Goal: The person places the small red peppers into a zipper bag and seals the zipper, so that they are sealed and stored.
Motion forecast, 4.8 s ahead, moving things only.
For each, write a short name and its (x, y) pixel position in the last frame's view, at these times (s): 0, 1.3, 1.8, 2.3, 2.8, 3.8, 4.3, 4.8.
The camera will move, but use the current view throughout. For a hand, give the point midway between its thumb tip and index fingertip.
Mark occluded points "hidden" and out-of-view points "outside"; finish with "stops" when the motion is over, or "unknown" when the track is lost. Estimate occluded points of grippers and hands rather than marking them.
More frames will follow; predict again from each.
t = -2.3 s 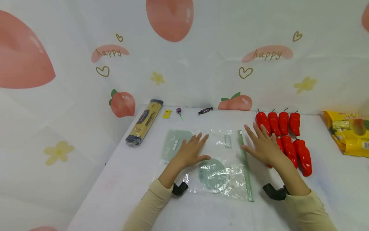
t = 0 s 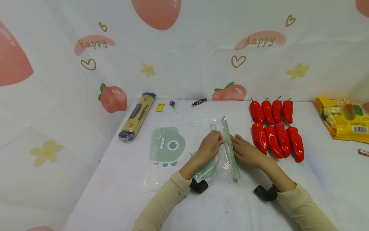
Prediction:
small red pepper: (259, 137) (257, 139) (253, 138) (248, 131) (228, 134) (221, 140) stops
left hand: (223, 142) (212, 136) (222, 137) (221, 136) stops
right hand: (229, 146) (255, 121) (251, 127) (256, 116) (237, 127) (274, 120) (281, 121) (275, 121)

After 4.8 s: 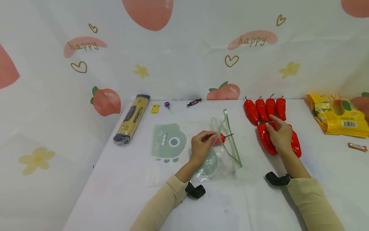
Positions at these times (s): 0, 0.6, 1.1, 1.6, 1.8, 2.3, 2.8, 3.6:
small red pepper: (266, 139) (261, 139) (253, 134) (228, 140) (216, 153) stops
small red pepper: (276, 135) (276, 135) (276, 135) (276, 135) (276, 135) (276, 135) (270, 137) (252, 127)
right hand: (270, 119) (257, 126) (262, 118) (239, 127) (230, 142) (272, 117) (270, 123) (266, 117)

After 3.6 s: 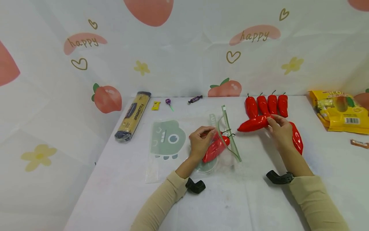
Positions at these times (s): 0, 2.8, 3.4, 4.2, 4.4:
small red pepper: (254, 124) (204, 129) stops
small red pepper: (296, 138) (280, 129) (225, 130) (216, 143) (216, 143)
right hand: (268, 115) (285, 111) (236, 119) (255, 105) (255, 98)

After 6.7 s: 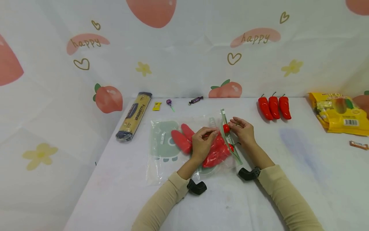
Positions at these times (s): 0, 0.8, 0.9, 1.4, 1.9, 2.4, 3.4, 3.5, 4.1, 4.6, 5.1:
small red pepper: (265, 108) (265, 108) (265, 108) (258, 109) (254, 116) (239, 126) (217, 144) stops
right hand: (230, 120) (269, 95) (268, 96) (261, 103) (259, 107) (247, 114) (229, 130) (233, 127) (276, 97) (277, 99) (268, 103)

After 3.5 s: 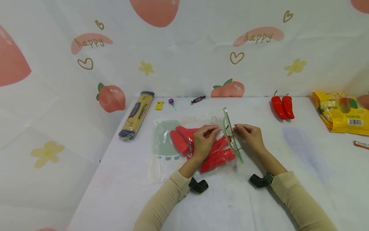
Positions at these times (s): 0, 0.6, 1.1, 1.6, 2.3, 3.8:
small red pepper: (278, 108) (278, 108) (276, 106) (270, 107) (254, 114) (223, 134)
right hand: (235, 126) (279, 96) (280, 98) (271, 102) (258, 104) (242, 113)

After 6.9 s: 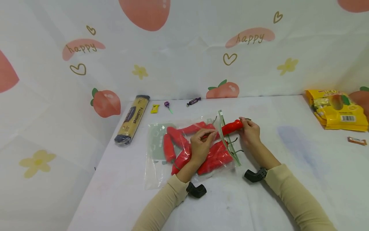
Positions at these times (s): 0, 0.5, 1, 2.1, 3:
clear zipper bag with green print: (191, 151) (191, 151) (191, 151) (219, 140) (230, 115)
small red pepper: (215, 163) (215, 163) (215, 163) (247, 144) (260, 124)
small red pepper: (229, 128) (216, 137) (218, 139) hidden hidden
left hand: (214, 132) (215, 131) (216, 131) (200, 94) (186, 78)
right hand: (241, 117) (222, 126) (232, 129) (233, 112) (214, 67)

